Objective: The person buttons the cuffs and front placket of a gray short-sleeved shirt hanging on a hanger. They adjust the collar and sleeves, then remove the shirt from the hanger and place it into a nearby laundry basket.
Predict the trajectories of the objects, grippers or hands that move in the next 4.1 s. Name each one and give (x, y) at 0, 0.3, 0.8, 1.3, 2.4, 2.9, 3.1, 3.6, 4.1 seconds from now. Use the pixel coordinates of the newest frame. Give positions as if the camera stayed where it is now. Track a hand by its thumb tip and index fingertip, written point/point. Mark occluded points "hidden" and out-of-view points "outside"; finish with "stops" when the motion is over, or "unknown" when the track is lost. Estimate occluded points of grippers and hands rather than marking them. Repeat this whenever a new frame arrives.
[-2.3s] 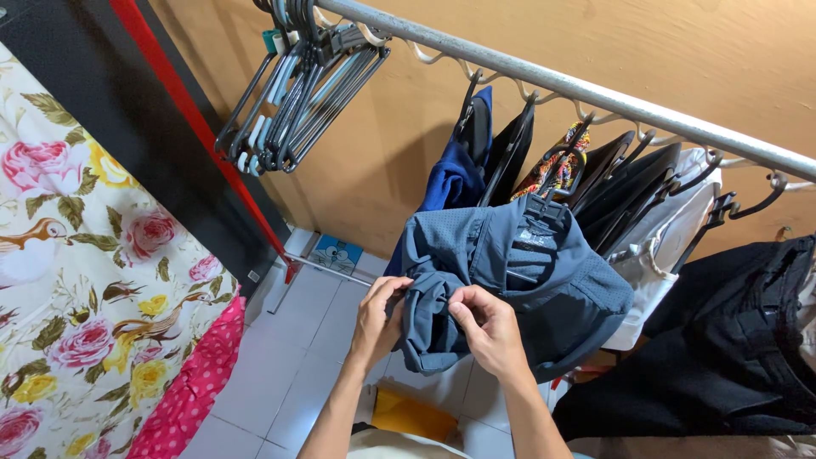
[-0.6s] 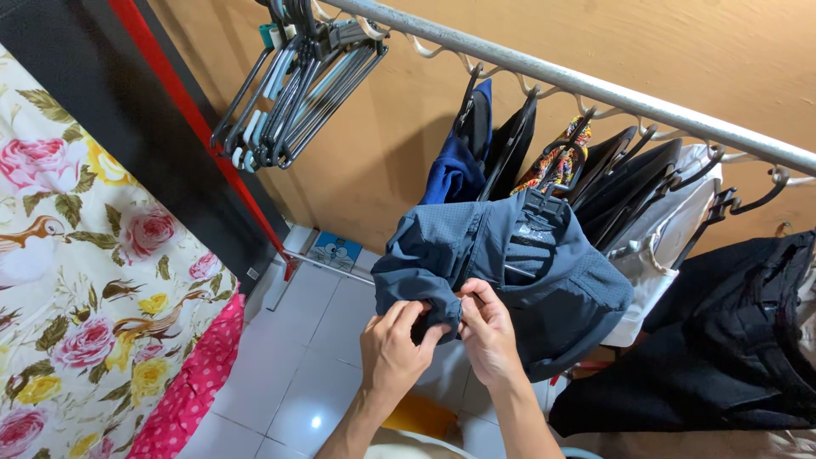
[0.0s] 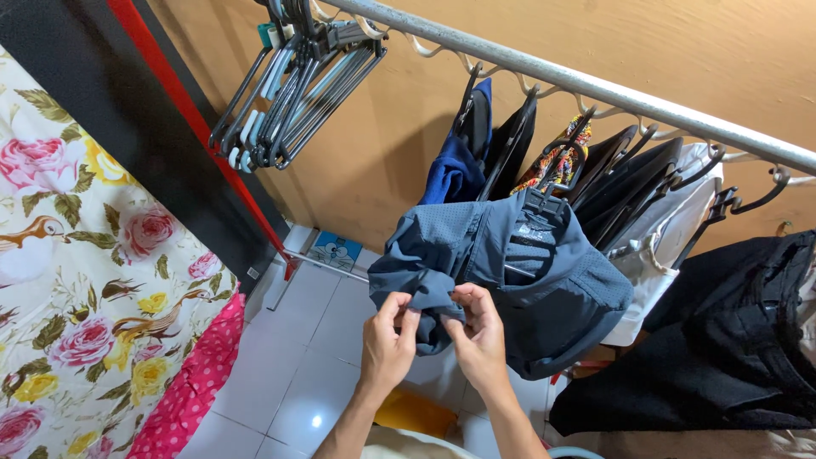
left hand: (416, 311)/(417, 308) (399, 297)/(409, 295) (396, 296)/(406, 291) (393, 291)/(403, 294) (429, 328)/(418, 311) (427, 324)/(441, 311) (418, 317)/(442, 314) (418, 310)/(432, 313) (406, 316)/(419, 315)
right hand: (444, 317)/(455, 293) (453, 308)/(460, 280) (452, 301)/(458, 281) (460, 320)/(447, 323) (464, 288)/(464, 294) (462, 290)/(461, 290) (462, 290)/(461, 290) (463, 289)/(462, 288) (449, 307)/(443, 290)

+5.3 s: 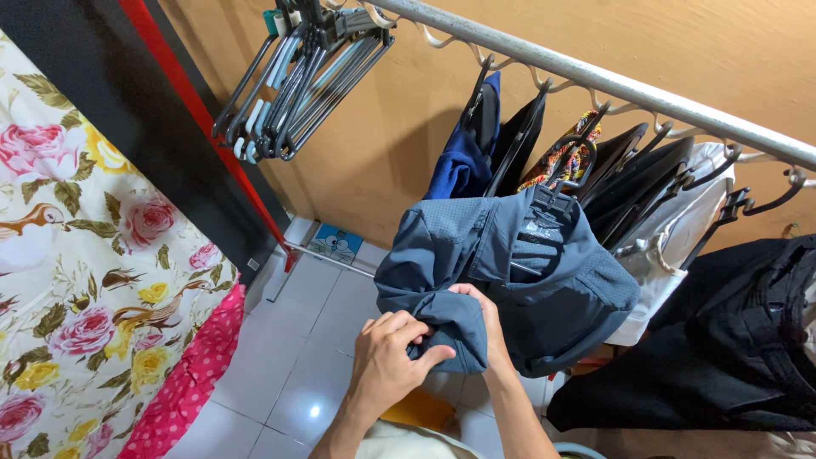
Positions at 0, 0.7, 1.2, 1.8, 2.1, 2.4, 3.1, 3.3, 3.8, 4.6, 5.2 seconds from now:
left hand: (455, 351)/(428, 339) (412, 315)/(410, 314) (435, 325)/(429, 325) (471, 354)/(464, 342) (447, 327)/(449, 309) (452, 337)/(458, 318) (440, 316)/(439, 322) (451, 321)/(450, 332) (452, 344)/(447, 324) (425, 313)/(429, 303) (433, 314)/(439, 310)
right hand: (451, 306)/(448, 298) (443, 305)/(437, 308) (475, 303)/(471, 293) (469, 313)/(472, 294) (484, 310)/(481, 297) (480, 313)/(480, 301) (463, 333)/(467, 318) (454, 331)/(457, 323) (472, 315)/(468, 319) (482, 322)/(475, 321) (483, 339)/(459, 325)

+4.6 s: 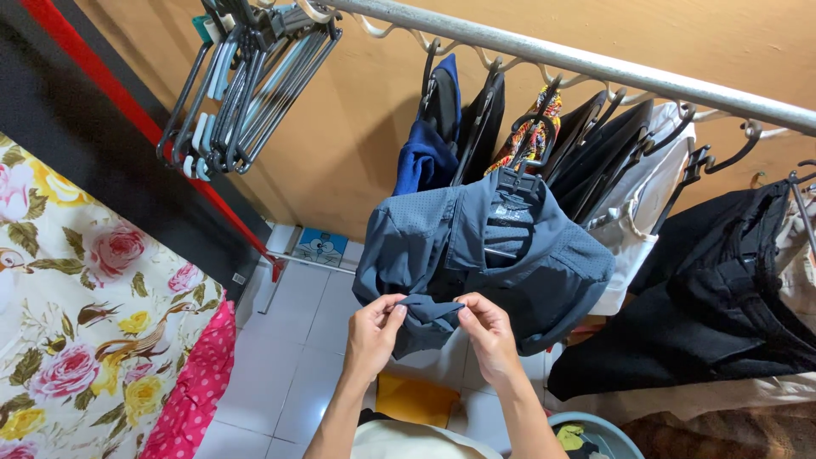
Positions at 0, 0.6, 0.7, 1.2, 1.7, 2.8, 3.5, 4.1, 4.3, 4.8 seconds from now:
left hand: (402, 309)/(407, 297) (411, 309)/(418, 303) (412, 311)/(418, 303) (411, 309)/(414, 306) (424, 326)/(422, 316) (388, 328)/(385, 335) (395, 332)/(388, 334) (452, 304)/(450, 287) (459, 297)/(460, 282) (461, 290)/(451, 300)
right hand: (460, 310)/(454, 310) (462, 327)/(435, 317) (457, 330)/(436, 319) (459, 305)/(454, 307) (434, 325)/(432, 320) (423, 350)/(419, 342) (457, 298)/(475, 300) (473, 296)/(478, 297) (473, 305)/(474, 306) (474, 321)/(474, 316)

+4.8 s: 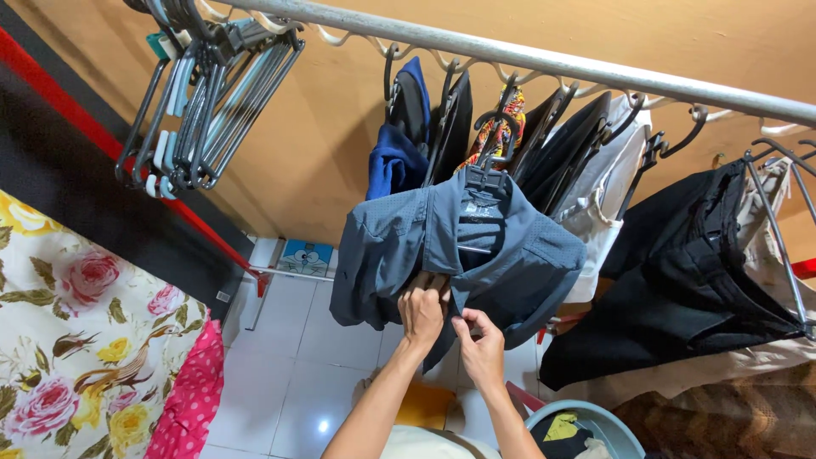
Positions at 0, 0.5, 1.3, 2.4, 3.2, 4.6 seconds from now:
left hand: (443, 289)/(434, 299) (433, 306)/(439, 303) (441, 315)/(447, 314) (449, 317)/(447, 313) (451, 324)/(449, 315) (432, 318)/(439, 312)
right hand: (457, 318)/(457, 314) (453, 322)/(450, 318) (457, 323)/(455, 315) (455, 321)/(457, 321) (459, 317)/(459, 315) (461, 340)/(457, 332)

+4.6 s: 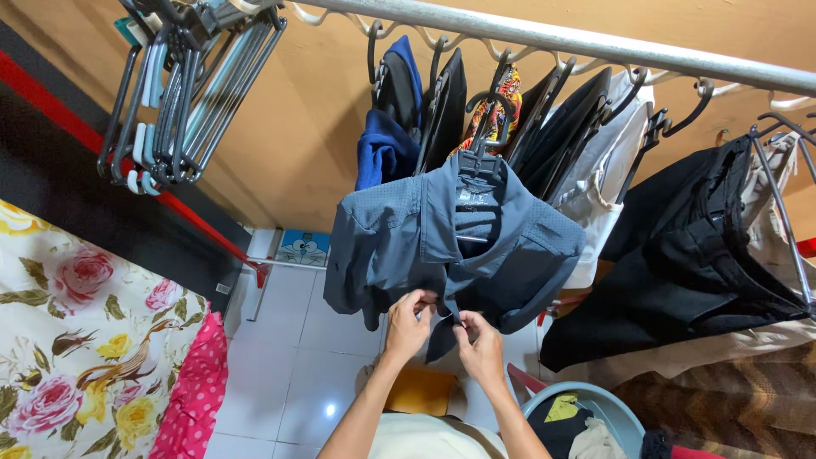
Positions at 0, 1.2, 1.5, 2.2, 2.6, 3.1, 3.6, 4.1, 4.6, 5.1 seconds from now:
left hand: (429, 307)/(435, 300) (427, 333)/(429, 330) (430, 329)/(435, 329) (445, 320)/(449, 314) (443, 320)/(446, 317) (450, 314)/(452, 310) (446, 310)/(446, 305) (447, 342)/(446, 345) (448, 333)/(453, 333) (431, 332)/(434, 325)
right hand: (458, 328)/(455, 320) (441, 332)/(439, 342) (447, 333)/(437, 335) (456, 327)/(455, 327) (458, 325)/(457, 330) (443, 343)/(456, 343) (444, 340)/(445, 331) (452, 337)/(451, 336) (454, 337)/(450, 337) (458, 338)/(457, 341)

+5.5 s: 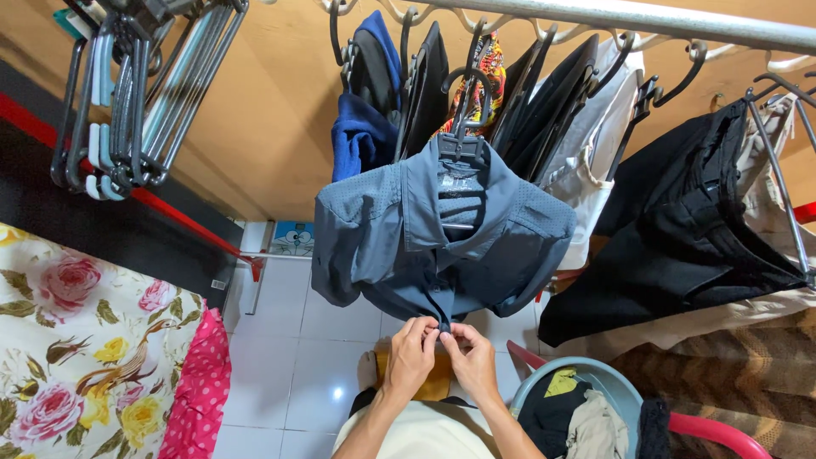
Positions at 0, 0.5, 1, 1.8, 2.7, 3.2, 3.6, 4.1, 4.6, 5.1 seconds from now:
left hand: (433, 330)/(436, 326) (429, 331)/(434, 322) (432, 332)/(437, 329) (435, 322)/(434, 317) (451, 311)/(449, 308) (443, 331)/(447, 329) (451, 340)/(442, 333) (449, 341)/(448, 340) (450, 338)/(446, 334) (443, 339)/(444, 332)
right hand: (444, 334)/(442, 330) (446, 335)/(444, 332) (448, 336)/(441, 329) (444, 329)/(444, 326) (448, 331)/(449, 327) (455, 321)/(465, 334) (456, 323)/(461, 325) (451, 329)/(453, 325) (449, 334)/(451, 323) (445, 338)/(446, 332)

